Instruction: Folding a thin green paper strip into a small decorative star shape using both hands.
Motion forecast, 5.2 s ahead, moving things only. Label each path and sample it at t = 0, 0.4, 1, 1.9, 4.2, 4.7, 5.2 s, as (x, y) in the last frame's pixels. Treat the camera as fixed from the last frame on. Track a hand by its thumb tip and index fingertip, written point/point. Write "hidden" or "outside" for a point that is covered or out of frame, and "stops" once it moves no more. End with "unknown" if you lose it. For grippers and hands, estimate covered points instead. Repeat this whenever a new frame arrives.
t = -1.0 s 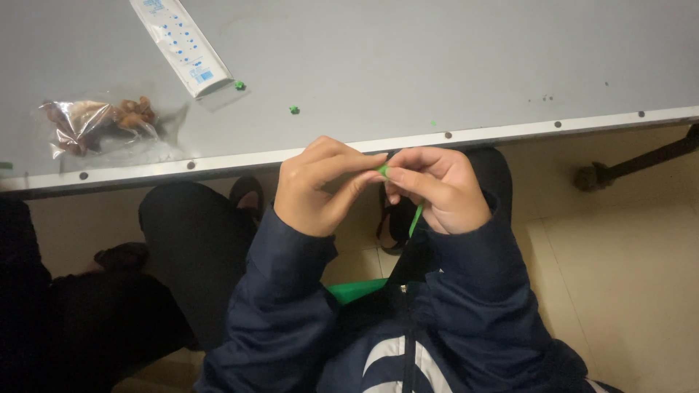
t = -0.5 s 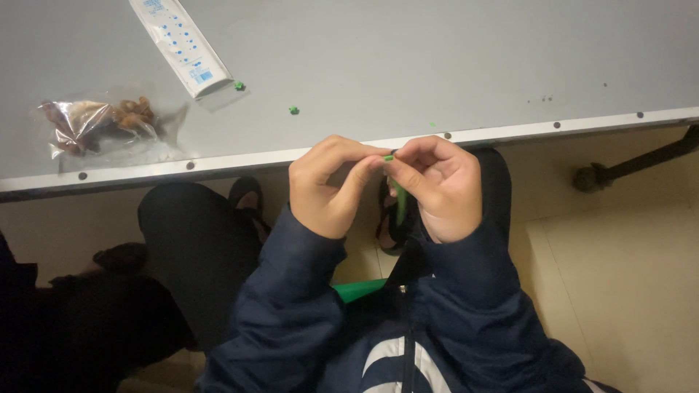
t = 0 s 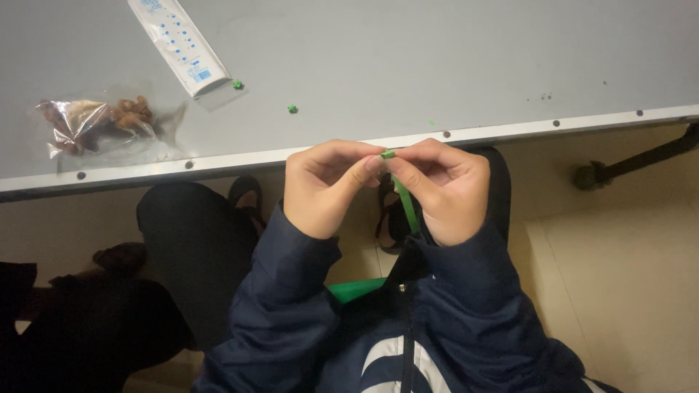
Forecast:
thin green paper strip: (388, 156) (388, 161) (389, 163) (386, 160) (381, 166) (389, 172) (367, 179)
left hand: (383, 159)/(384, 148) (385, 165)/(384, 159) (385, 162)/(382, 157) (382, 162)/(380, 152) (652, 80)/(656, 94) unknown
right hand: (383, 159)/(391, 153) (385, 162)/(392, 157) (379, 168)/(386, 163) (381, 165)/(384, 161) (389, 170)/(387, 169) (396, 176)/(393, 179) (374, 186)/(371, 189)

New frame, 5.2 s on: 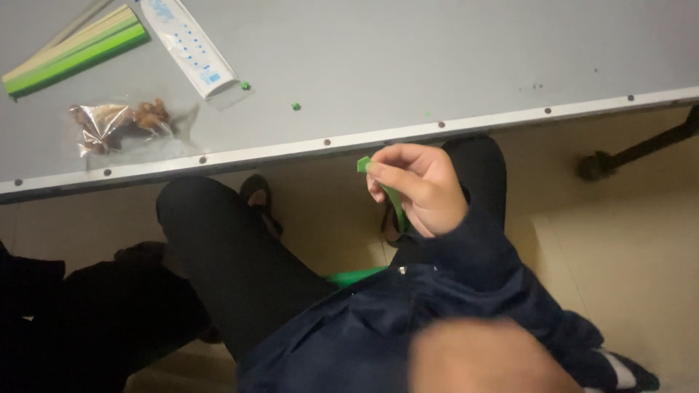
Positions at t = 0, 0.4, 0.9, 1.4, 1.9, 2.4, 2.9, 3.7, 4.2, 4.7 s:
thin green paper strip: (364, 165) (370, 176) (364, 171) (350, 170) (351, 175) (346, 181) (352, 181) (349, 179) (349, 192) (347, 194)
left hand: (656, 287)/(682, 275) (347, 174)/(362, 159) (350, 184)/(361, 165) (346, 162)/(348, 160) (353, 168)/(349, 159) (348, 172)/(345, 168) (337, 184)/(350, 173) (341, 185)/(348, 179) (343, 196)/(348, 175) (347, 196)/(353, 182)
right hand: (370, 171)/(367, 174) (369, 174)/(363, 180) (359, 173)/(366, 169) (346, 177)/(352, 167) (351, 183)/(352, 174) (348, 188)/(350, 180) (355, 190)/(356, 186) (346, 184)/(351, 175) (351, 197)/(356, 190) (349, 203)/(354, 196)

